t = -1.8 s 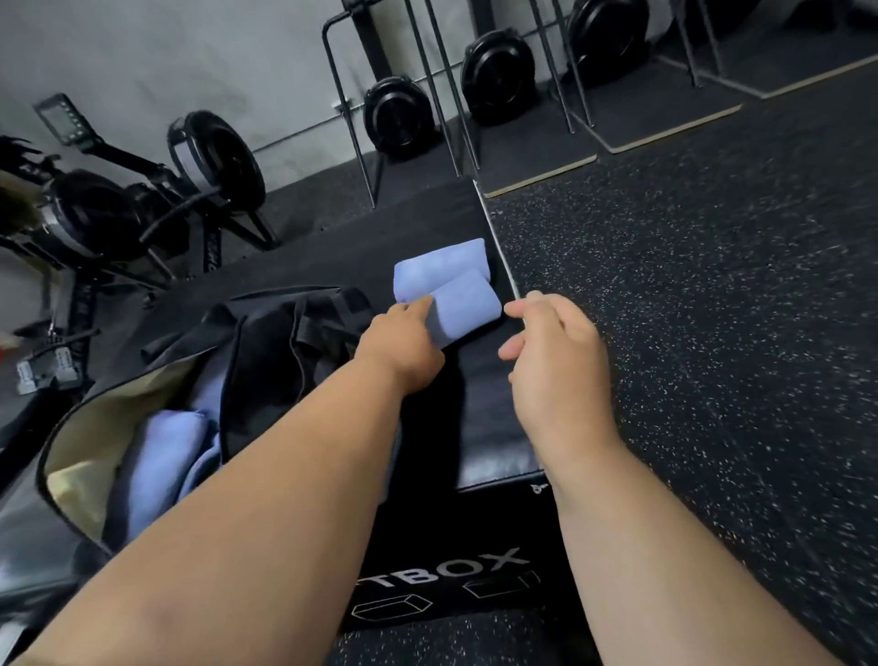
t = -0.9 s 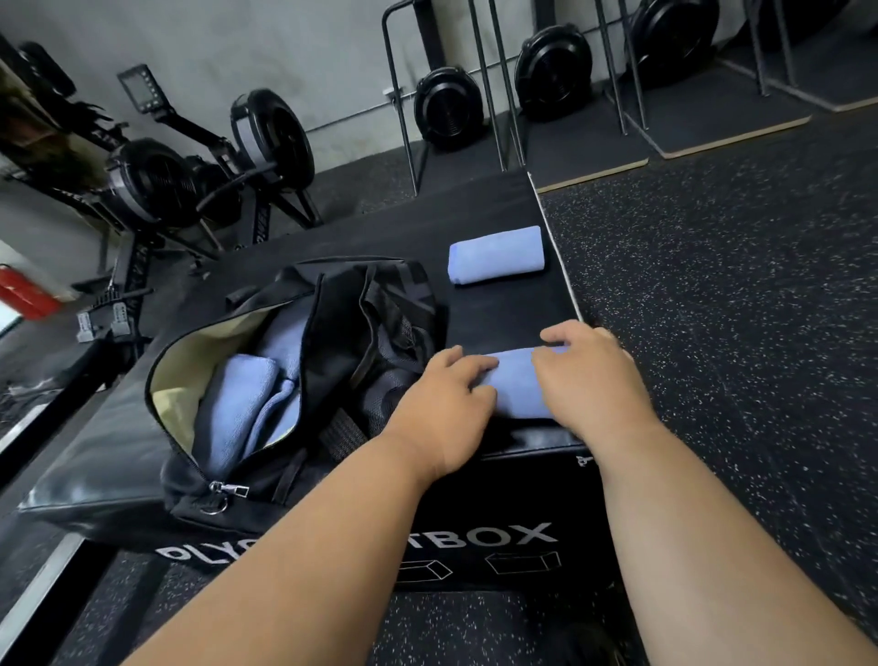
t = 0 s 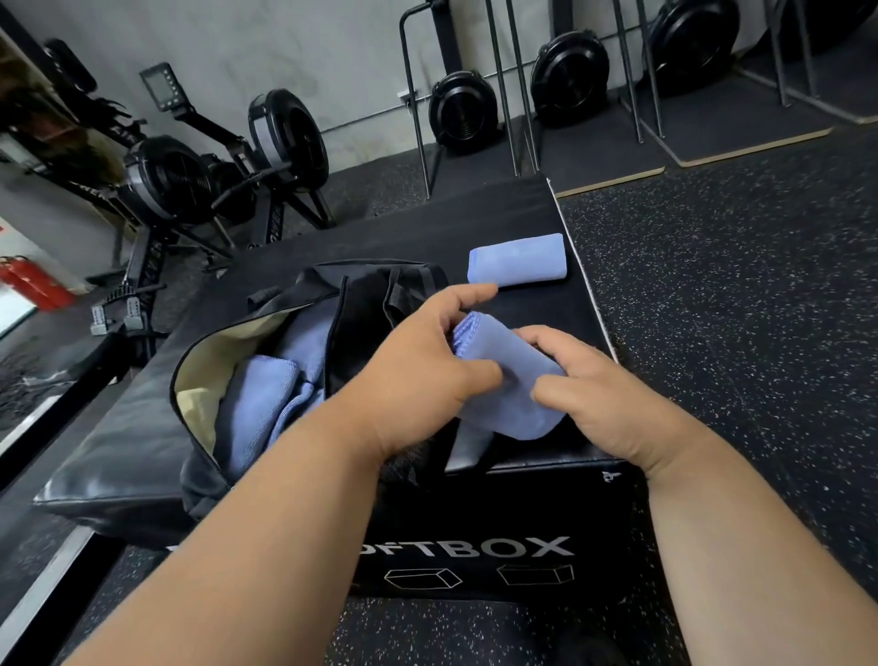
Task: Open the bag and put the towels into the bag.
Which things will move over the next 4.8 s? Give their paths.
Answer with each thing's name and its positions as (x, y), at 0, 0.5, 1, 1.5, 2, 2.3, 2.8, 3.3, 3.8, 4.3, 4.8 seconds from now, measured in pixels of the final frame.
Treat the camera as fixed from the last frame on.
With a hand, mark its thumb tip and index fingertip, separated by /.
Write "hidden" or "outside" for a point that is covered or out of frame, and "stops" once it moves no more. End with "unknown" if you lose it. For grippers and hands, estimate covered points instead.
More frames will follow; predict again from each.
folded blue towel: (505, 375) (429, 353) (298, 338) (252, 421) (269, 404) (308, 335) (335, 325) (348, 334) (332, 333) stops
black duffel bag: (318, 384) (318, 384) (318, 384) (318, 384) (299, 426) (305, 419) (320, 403) (327, 400) (335, 359) stops
left hand: (489, 375)/(494, 292) (410, 329)/(347, 243) (287, 353)/(301, 346) (261, 409)/(261, 402) (259, 402)/(268, 392) (298, 337)/(301, 343) (322, 332)/(334, 328) (341, 335)/(351, 337) (306, 255)/(318, 248) (520, 264)/(514, 274) (544, 290)/(529, 242)
right hand: (540, 398)/(496, 355) (456, 372)/(449, 356) (387, 321)/(351, 320) (310, 369)/(320, 328) (360, 367)/(337, 332) (361, 368)/(336, 330) (366, 364)/(339, 323) (362, 370)/(336, 327) (477, 295)/(446, 291) (646, 285)/(601, 275) (675, 279)/(633, 277)

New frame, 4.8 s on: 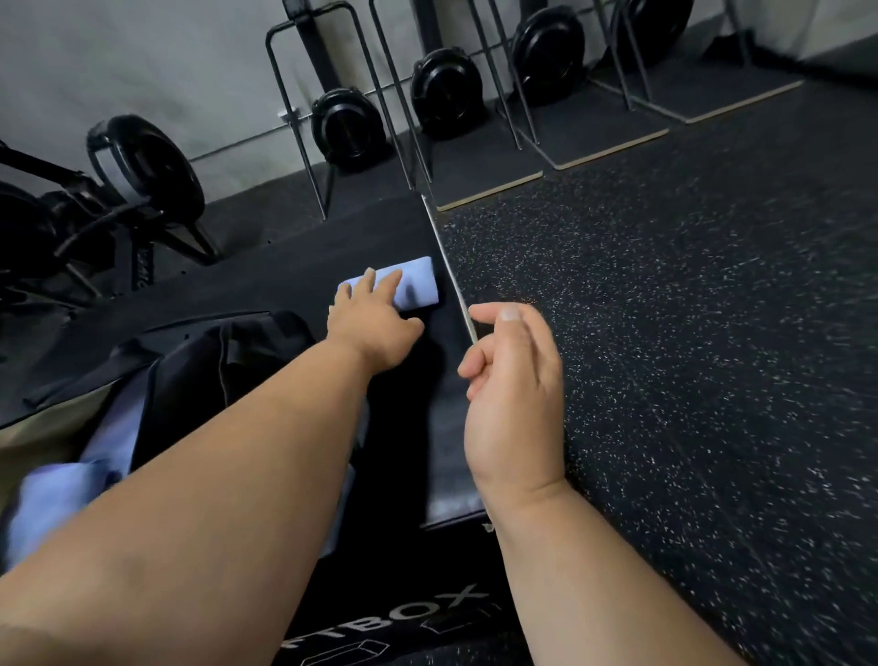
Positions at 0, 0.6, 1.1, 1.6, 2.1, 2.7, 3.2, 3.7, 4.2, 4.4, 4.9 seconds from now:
folded blue towel: (391, 286) (396, 287) (422, 330) (409, 429) (407, 420) (224, 465) outside (77, 492) (60, 557) (48, 561) outside
black duffel bag: (151, 439) (151, 439) (151, 439) (151, 439) (151, 439) (151, 439) (151, 439) (130, 538) stops
left hand: (414, 321)/(393, 270) (409, 315)/(398, 279) (397, 350)/(421, 318) (375, 451)/(374, 444) (413, 434)/(344, 393) (226, 441)/(243, 439) outside (100, 478)/(113, 441) (126, 565)/(154, 571) (122, 555)/(127, 561) outside
right hand: (504, 316)/(465, 317) (501, 320)/(464, 326) (490, 324)/(450, 331) (476, 337)/(445, 350) (441, 363)/(437, 397) (242, 397)/(249, 379) (60, 523)/(52, 506) (80, 532)/(139, 559) (64, 546)/(76, 583) (65, 550)/(61, 584) (72, 539)/(29, 569)

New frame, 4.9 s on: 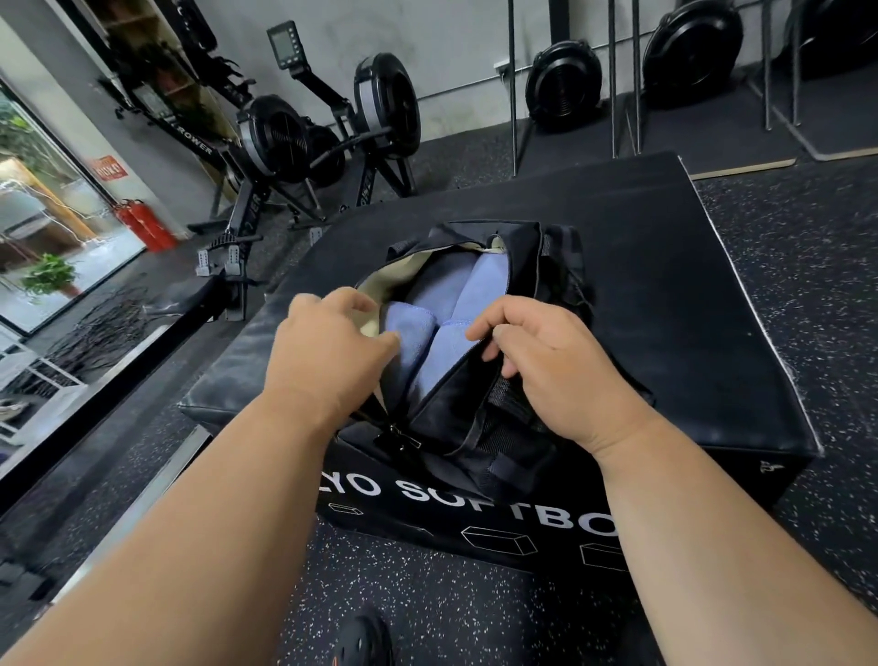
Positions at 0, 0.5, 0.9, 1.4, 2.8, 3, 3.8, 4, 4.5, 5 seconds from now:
black duffel bag: (466, 364) (444, 346) (442, 365) (451, 360) (449, 323) (461, 334) (465, 350) (464, 353) (458, 344) (471, 341)
left hand: (392, 329)/(375, 310) (335, 263)/(370, 216) (351, 311)/(380, 285) (422, 242)/(445, 211) (323, 227)/(341, 213) (357, 251)/(358, 240) (405, 341)/(430, 325) (411, 335)/(426, 313) (435, 266)/(464, 266) (504, 270)/(498, 276)
right hand: (502, 331)/(470, 342) (474, 286)/(502, 315) (504, 286)/(508, 244) (517, 294)/(487, 242) (517, 277)/(521, 274) (517, 293)/(520, 283) (523, 297)/(521, 285) (519, 297)/(513, 285) (528, 290)/(522, 278) (585, 280)/(578, 275)

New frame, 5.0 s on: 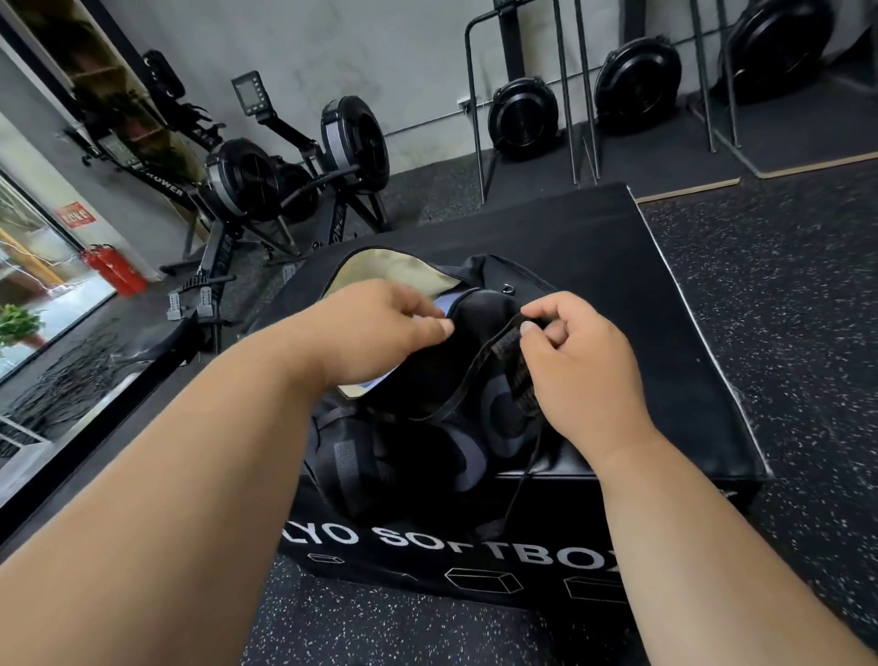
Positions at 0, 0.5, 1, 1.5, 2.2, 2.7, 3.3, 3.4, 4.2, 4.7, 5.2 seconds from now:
black duffel bag: (425, 391) (457, 369) (472, 362) (488, 375) (429, 397) (438, 403) (442, 394) (442, 396) (436, 403) stops
left hand: (450, 321)/(447, 326) (506, 283)/(500, 290) (504, 273)/(532, 226) (525, 318)/(561, 250) (310, 407)/(325, 400) (303, 374)/(299, 387) (278, 390)/(264, 413) (277, 394)/(259, 422) (277, 407)/(253, 434) (278, 409)/(244, 432) (222, 421)/(210, 449)
right hand: (531, 325)/(524, 320) (563, 328)/(568, 299) (571, 310)/(573, 286) (580, 298)/(572, 288) (488, 336)/(508, 278) (382, 409)/(403, 381) (351, 400)/(335, 393) (308, 423)/(310, 414) (295, 406)/(321, 425) (304, 400)/(333, 424) (378, 350)/(394, 383)

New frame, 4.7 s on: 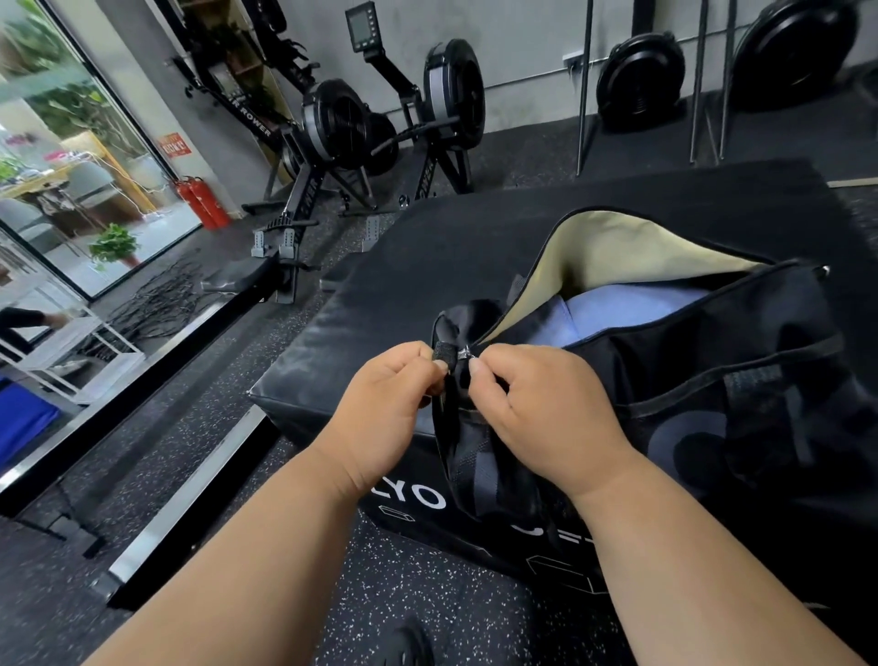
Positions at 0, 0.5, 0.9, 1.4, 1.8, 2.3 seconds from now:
black duffel bag: (645, 391) (627, 389) (643, 395) (643, 368) (644, 376) (620, 377)
left hand: (447, 365)/(412, 385) (374, 368)/(362, 395) (467, 351)/(467, 341) (451, 273)/(452, 266) (463, 285)/(464, 265) (487, 341)/(471, 312)
right hand: (476, 360)/(507, 392) (569, 316)/(597, 359) (634, 301)/(668, 350) outside outside (844, 306)/(829, 303)

